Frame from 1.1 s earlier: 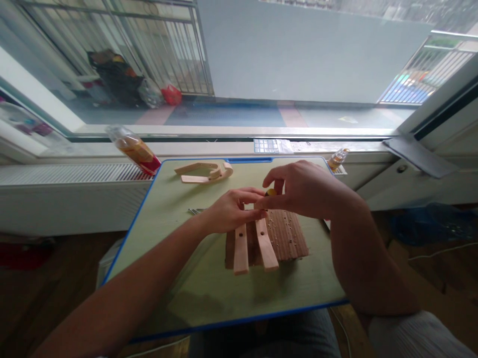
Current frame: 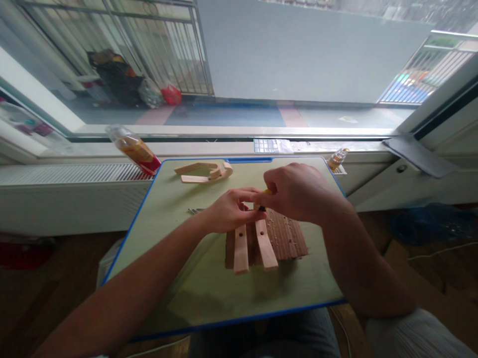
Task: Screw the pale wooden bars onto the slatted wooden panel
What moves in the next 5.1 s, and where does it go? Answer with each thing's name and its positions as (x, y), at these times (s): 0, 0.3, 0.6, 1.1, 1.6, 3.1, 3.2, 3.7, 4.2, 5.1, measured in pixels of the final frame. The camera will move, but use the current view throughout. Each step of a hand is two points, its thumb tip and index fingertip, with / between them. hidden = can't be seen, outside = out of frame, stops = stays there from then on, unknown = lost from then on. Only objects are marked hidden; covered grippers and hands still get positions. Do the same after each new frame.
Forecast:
left hand: (268, 216)/(273, 210) (268, 217)/(270, 215) (267, 219)/(269, 217) (268, 217)/(267, 217) (269, 221)/(268, 218) (252, 211)/(268, 204) (254, 210)/(268, 205) (257, 212)/(270, 203) (253, 213)/(270, 205) (253, 208)/(264, 202)
right hand: (259, 195)/(276, 199) (266, 203)/(266, 197) (264, 202)/(271, 199) (257, 196)/(275, 200) (257, 195)/(272, 203) (261, 201)/(271, 198) (262, 200)/(270, 196) (271, 199)/(260, 186) (264, 201)/(269, 194) (265, 210)/(258, 196)

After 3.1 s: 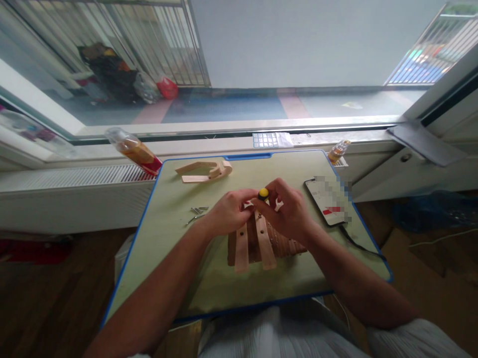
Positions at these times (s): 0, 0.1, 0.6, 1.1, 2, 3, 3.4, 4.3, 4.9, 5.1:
yellow and black screwdriver: (263, 198) (264, 197) (263, 201) (264, 205) (260, 210) (285, 210) (268, 218) (265, 221) (283, 206) (297, 199)
slatted wooden panel with pale bars: (267, 236) (267, 236) (267, 236) (267, 236) (267, 236) (261, 228) (258, 227) (257, 228) (259, 221) (259, 221)
left hand: (251, 211)/(266, 204) (252, 210)/(266, 205) (255, 212)/(268, 203) (252, 213)/(268, 205) (252, 209)/(262, 202) (242, 197)/(249, 197) (241, 198)/(246, 196) (242, 196)/(247, 197) (208, 196)/(207, 194) (192, 219)/(188, 218)
right hand: (258, 203)/(268, 200) (259, 202)/(267, 197) (267, 202)/(257, 190) (261, 203)/(265, 197) (261, 213)/(255, 199) (274, 199)/(278, 203) (263, 226)/(266, 225) (259, 226)/(264, 228) (271, 210)/(274, 212) (282, 202)/(281, 203)

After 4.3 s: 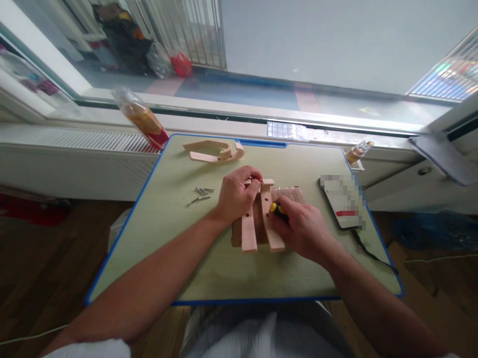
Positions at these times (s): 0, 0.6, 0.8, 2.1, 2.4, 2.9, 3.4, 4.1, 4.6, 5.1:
yellow and black screwdriver: (279, 211) (307, 196) (329, 188) (303, 195) (303, 196) (300, 186) (304, 164) (280, 175) (280, 176) (274, 179)
slatted wooden panel with pale bars: (269, 218) (280, 205) stops
small metal screw: hidden hidden hidden (271, 213) (275, 213) (273, 206) (272, 202) (271, 200) (271, 201) hidden
left hand: (256, 181)/(261, 182) (221, 173)/(219, 171) (198, 198)/(194, 196) (269, 212)/(275, 216) (271, 215)/(280, 217) (273, 207)/(277, 207) (273, 204)/(275, 203) (273, 202)/(273, 205) (273, 204)/(272, 206) (269, 202)/(267, 211)
right hand: (273, 216)/(277, 219) (293, 198)/(295, 201) (311, 189)/(307, 192) (290, 198)/(293, 195) (290, 198)/(293, 195) (291, 186)/(291, 181) (294, 167)/(296, 172) (275, 182)/(284, 182) (273, 186)/(283, 181) (268, 182)/(272, 185)

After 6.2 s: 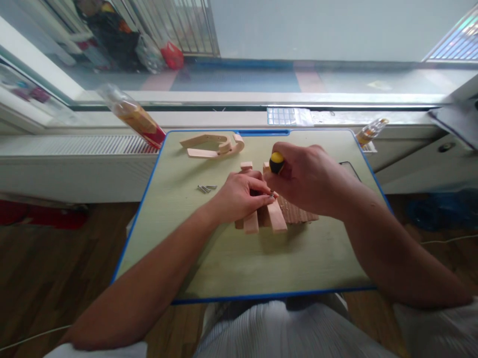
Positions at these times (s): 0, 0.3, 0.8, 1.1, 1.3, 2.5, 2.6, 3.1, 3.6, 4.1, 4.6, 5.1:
yellow and black screwdriver: (276, 167) (285, 153) (292, 155) (288, 157) (290, 157) (288, 155) (289, 154) (289, 153) (284, 153) stops
small metal screw: (275, 196) (278, 183) (281, 186) (280, 188) (280, 187) (283, 185) stops
left hand: (275, 198)/(273, 201) (279, 188)/(280, 188) (281, 188)/(281, 188) (279, 188)/(277, 191) (279, 188)/(279, 190) (293, 184)/(284, 182) (292, 182)/(283, 182) (290, 181)/(283, 181) (291, 180)/(281, 168) (288, 176)/(285, 168) (287, 175)/(284, 172) (286, 178)/(278, 172)
right hand: (270, 175)/(280, 176) (278, 163)/(288, 164) (286, 163)/(284, 155) (286, 163)/(283, 159) (293, 169)/(282, 163) (275, 162)/(287, 156) (277, 164)/(287, 156) (293, 159)/(282, 153) (282, 161)/(289, 155) (286, 161)/(279, 146) (284, 157)/(291, 149) (279, 157)/(289, 147)

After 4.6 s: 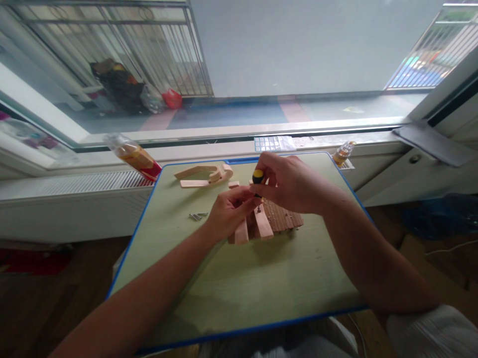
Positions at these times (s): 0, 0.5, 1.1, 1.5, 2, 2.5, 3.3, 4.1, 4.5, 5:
right hand: (256, 187)/(262, 180) (252, 188)/(261, 178) (250, 186)/(250, 180) (251, 184)/(260, 179) (252, 187)/(259, 177) (255, 187)/(256, 182) (253, 188)/(255, 174) (253, 185)/(257, 179) (248, 185)/(257, 178) (260, 187)/(246, 181)

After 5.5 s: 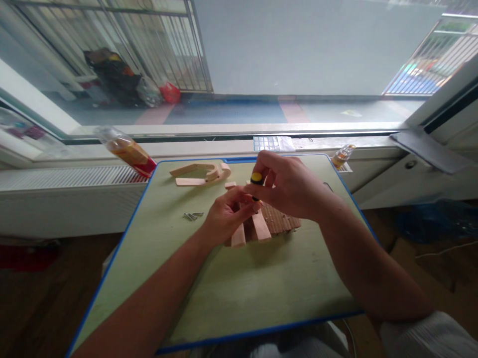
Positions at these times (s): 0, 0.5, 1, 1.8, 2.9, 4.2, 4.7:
right hand: (251, 189)/(260, 182) (250, 188)/(249, 169) (254, 185)/(249, 179) (248, 188)/(252, 176) (244, 187)/(261, 178) (242, 185)/(262, 181) (253, 186)/(242, 179)

